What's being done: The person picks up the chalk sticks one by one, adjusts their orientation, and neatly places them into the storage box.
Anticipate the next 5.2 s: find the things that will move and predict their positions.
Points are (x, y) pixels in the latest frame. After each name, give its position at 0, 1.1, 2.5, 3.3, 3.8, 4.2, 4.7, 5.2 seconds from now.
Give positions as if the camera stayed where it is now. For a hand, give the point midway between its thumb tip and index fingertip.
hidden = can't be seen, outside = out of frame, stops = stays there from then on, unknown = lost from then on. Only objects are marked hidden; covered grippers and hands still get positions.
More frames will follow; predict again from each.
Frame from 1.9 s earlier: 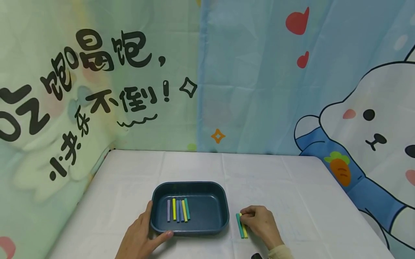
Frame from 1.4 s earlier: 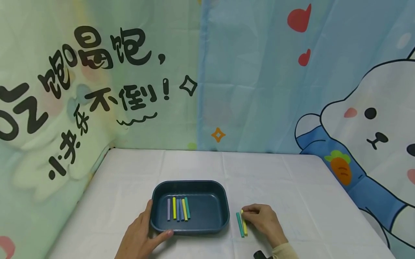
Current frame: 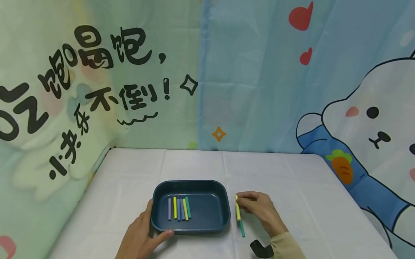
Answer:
yellow chalk stick: (237, 209) (219, 200) (198, 203) (192, 207) stops
right hand: (248, 192) (231, 184) (212, 189) (207, 194) (205, 196) (205, 193) (207, 189) (220, 184)

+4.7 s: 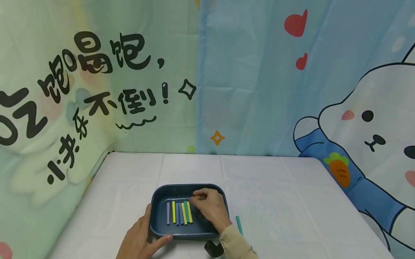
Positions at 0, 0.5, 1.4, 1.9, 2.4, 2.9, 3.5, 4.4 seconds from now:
right hand: (206, 192) (218, 187) (245, 191) (251, 200) (250, 207) (250, 210) (249, 211) (249, 201)

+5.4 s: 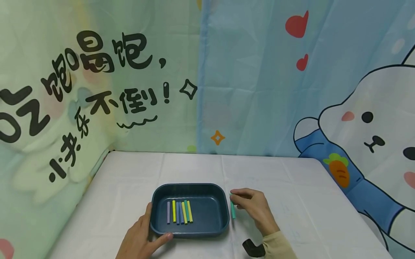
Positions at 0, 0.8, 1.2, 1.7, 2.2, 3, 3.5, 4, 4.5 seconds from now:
green chalk stick: (233, 207) (221, 202) (215, 200) (208, 200) (200, 203) (194, 209) stops
right hand: (243, 188) (232, 185) (227, 184) (220, 185) (212, 189) (207, 194) stops

